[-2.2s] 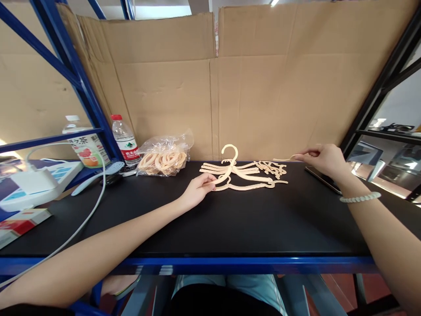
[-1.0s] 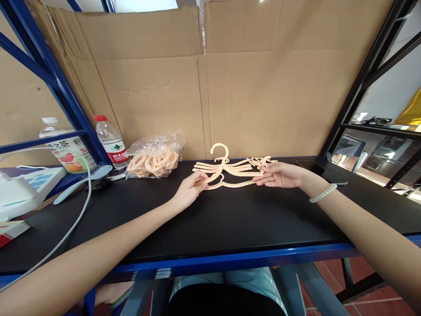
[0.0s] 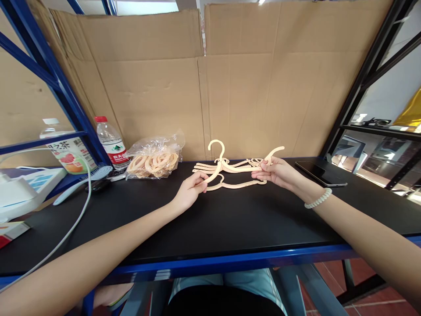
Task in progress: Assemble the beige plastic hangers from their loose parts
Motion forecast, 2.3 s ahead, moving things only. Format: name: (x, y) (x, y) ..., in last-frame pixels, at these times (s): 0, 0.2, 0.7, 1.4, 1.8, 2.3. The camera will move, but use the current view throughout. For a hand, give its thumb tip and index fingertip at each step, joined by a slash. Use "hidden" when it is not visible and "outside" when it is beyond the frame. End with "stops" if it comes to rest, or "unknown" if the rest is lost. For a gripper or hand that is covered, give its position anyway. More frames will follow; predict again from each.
beige plastic hanger: (220, 165) (219, 165) (221, 167) (223, 185) stops
beige hanger end piece: (271, 155) (271, 155) (269, 172) (270, 180) stops
left hand: (208, 184)/(207, 183) (207, 182)/(206, 180) (201, 180)/(198, 179) (198, 194)/(198, 197) (196, 187)/(195, 190) (205, 191)/(212, 186)
right hand: (258, 167)/(263, 166) (258, 163)/(261, 162) (272, 168)/(273, 167) (274, 183)/(277, 182) (273, 181)/(273, 179) (261, 187)/(257, 178)

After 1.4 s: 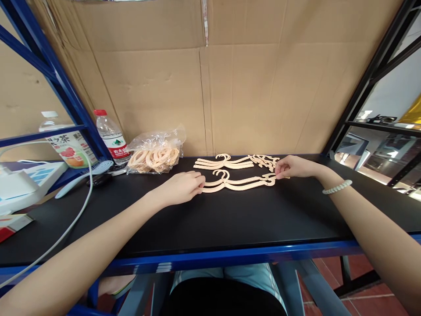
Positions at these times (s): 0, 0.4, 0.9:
left hand: (200, 189)/(199, 192) (197, 182)/(196, 186) (206, 186)/(213, 181)
right hand: (276, 179)/(279, 178) (274, 177)/(275, 175) (263, 183)/(259, 174)

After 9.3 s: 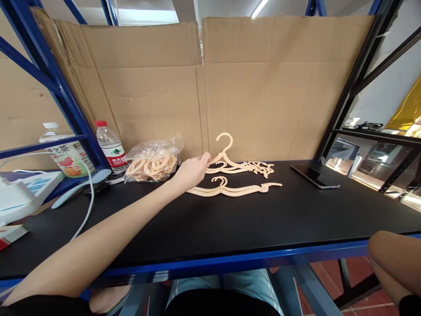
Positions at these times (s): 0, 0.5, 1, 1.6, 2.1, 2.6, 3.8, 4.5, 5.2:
beige plastic hanger: (223, 155) (213, 171) (215, 181) (214, 179) (212, 179) (210, 178) (211, 181) (211, 175) (211, 177)
beige hanger end piece: hidden hidden (266, 169) (272, 162) (262, 153) (262, 173) (255, 176) (263, 166) (265, 183)
left hand: (207, 165)/(207, 165) (201, 187)/(205, 187) (203, 195)/(205, 199) (203, 194)/(203, 198) (203, 194)/(203, 197) (202, 192)/(202, 194) (201, 193)/(203, 196) (202, 192)/(201, 200) (201, 193)/(201, 191)

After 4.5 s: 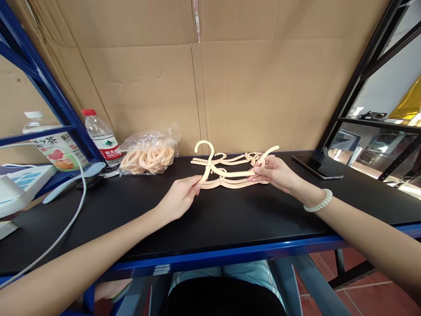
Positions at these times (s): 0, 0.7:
beige hanger end piece: (265, 156) (267, 174)
left hand: (200, 184)/(200, 193) (200, 185)/(200, 183)
right hand: (251, 170)/(257, 167) (268, 177)/(270, 173)

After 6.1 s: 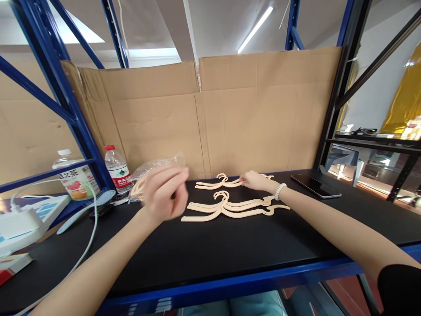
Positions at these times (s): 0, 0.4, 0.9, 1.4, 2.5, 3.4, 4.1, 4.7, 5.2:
beige plastic hanger: (221, 211) (221, 211) (221, 211) (222, 208) (220, 201) stops
beige plastic hanger: (222, 184) (226, 179) (217, 173) (206, 165) (228, 178) (218, 194) stops
beige plastic hanger with end piece: (223, 206) (223, 206) (223, 206) (223, 205) (221, 197) stops
beige hanger end piece: (276, 208) (276, 208) (276, 208) (276, 206) hidden (272, 199) stops
beige hanger end piece: hidden hidden hidden hidden hidden hidden (272, 177) (274, 183) (266, 169)
left hand: (189, 180)/(193, 169) (203, 195)/(204, 186) (203, 192)/(208, 188) (194, 185)/(198, 181) (212, 206)/(211, 196) (226, 203)/(227, 196) (228, 201)/(231, 198) stops
right hand: (244, 183)/(243, 184) (252, 180)/(249, 181) (244, 186)/(242, 183) (232, 214)/(226, 201) (241, 188)/(242, 193) (233, 204)/(233, 210) (270, 178)/(276, 182) (273, 188)/(278, 187) (261, 186)/(261, 181)

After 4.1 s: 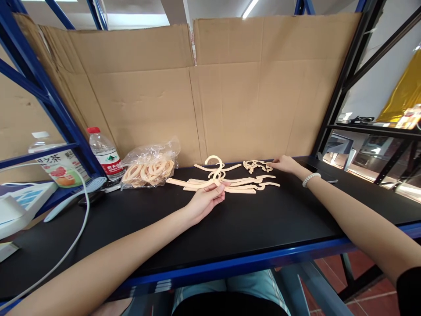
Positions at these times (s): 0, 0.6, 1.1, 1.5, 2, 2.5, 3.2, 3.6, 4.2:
beige plastic hanger: (216, 180) (213, 181) (214, 181) (212, 182) (213, 185) (213, 187) (213, 184) (212, 183) (205, 180)
beige hanger end piece: (270, 163) (271, 169) (266, 154) (255, 169) (253, 170) (251, 170) (250, 172) (250, 170) (251, 163)
left hand: (225, 186)/(228, 184) (224, 188)/(227, 185) (223, 189)/(227, 186) (222, 188)/(226, 186) (225, 191)/(227, 186) (225, 191)/(227, 186) (223, 189)/(225, 188) (223, 189)/(225, 188) (217, 181)/(220, 182)
right hand: (267, 164)/(273, 168) (270, 174)/(275, 173) (259, 172)/(259, 167) (254, 179)/(254, 178) (252, 181)/(255, 180) (248, 182)/(252, 182) (248, 184)/(251, 183) (246, 185)/(250, 183) (250, 173)/(246, 166)

